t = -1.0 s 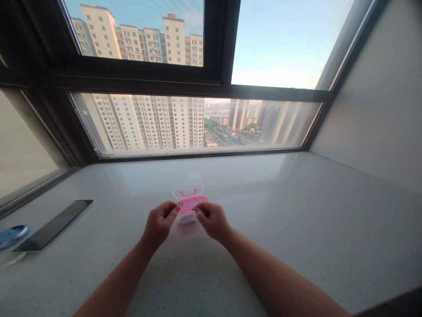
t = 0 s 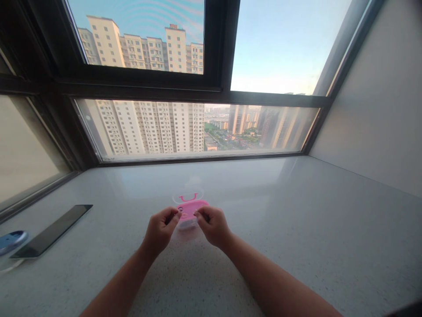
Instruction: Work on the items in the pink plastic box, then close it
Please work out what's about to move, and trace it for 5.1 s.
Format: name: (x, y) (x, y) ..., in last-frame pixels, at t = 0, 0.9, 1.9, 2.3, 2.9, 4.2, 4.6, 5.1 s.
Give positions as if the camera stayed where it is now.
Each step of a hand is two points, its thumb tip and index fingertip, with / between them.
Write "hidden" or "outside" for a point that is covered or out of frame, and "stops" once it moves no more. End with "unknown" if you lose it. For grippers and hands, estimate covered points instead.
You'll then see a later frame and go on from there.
left hand: (182, 214)/(182, 220) (183, 217)/(184, 221) (186, 219)/(185, 225) (188, 220)/(187, 225) (188, 221)/(188, 225) (183, 216)/(183, 220) (167, 207)/(168, 210) (173, 209)/(174, 213)
right hand: (198, 215)/(198, 224) (197, 215)/(197, 223) (196, 217)/(196, 225) (196, 219)/(196, 227) (195, 219)/(195, 227) (203, 208)/(201, 210) (200, 213)/(199, 215) (200, 212)/(200, 213)

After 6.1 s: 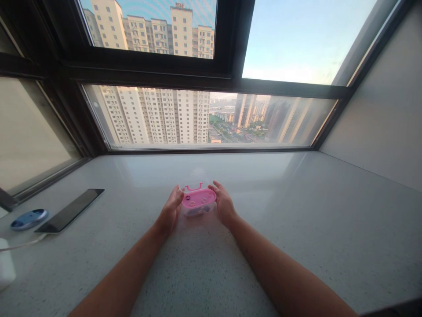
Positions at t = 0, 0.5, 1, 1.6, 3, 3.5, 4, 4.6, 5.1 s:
left hand: (182, 192)/(181, 184) (184, 194)/(180, 184) (185, 196)/(182, 183) (183, 195)/(181, 184) (189, 197)/(185, 196) (191, 200)/(188, 198) stops
right hand: (215, 188)/(212, 182) (211, 192)/(210, 184) (209, 192)/(210, 184) (210, 191)/(211, 182) (207, 193)/(210, 190) (206, 194)/(205, 193) (200, 209)/(202, 194) (199, 213)/(197, 195) (199, 214)/(197, 195)

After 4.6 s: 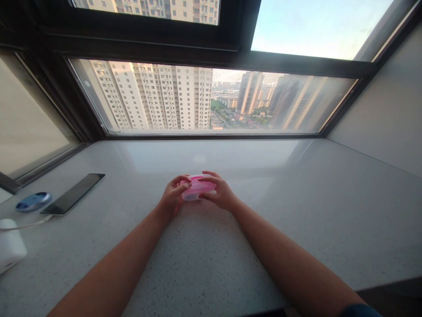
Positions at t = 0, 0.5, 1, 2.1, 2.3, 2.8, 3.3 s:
left hand: (191, 184)/(189, 183) (192, 184)/(189, 183) (191, 184)/(189, 183) (197, 195)/(195, 178) (195, 194)/(195, 179) (194, 193)/(194, 177) (191, 193)/(192, 176)
right hand: (199, 198)/(198, 180) (200, 199)/(198, 180) (199, 197)/(197, 180) (200, 196)/(197, 179) (201, 196)/(198, 179) (201, 195)/(198, 178) (209, 196)/(202, 178)

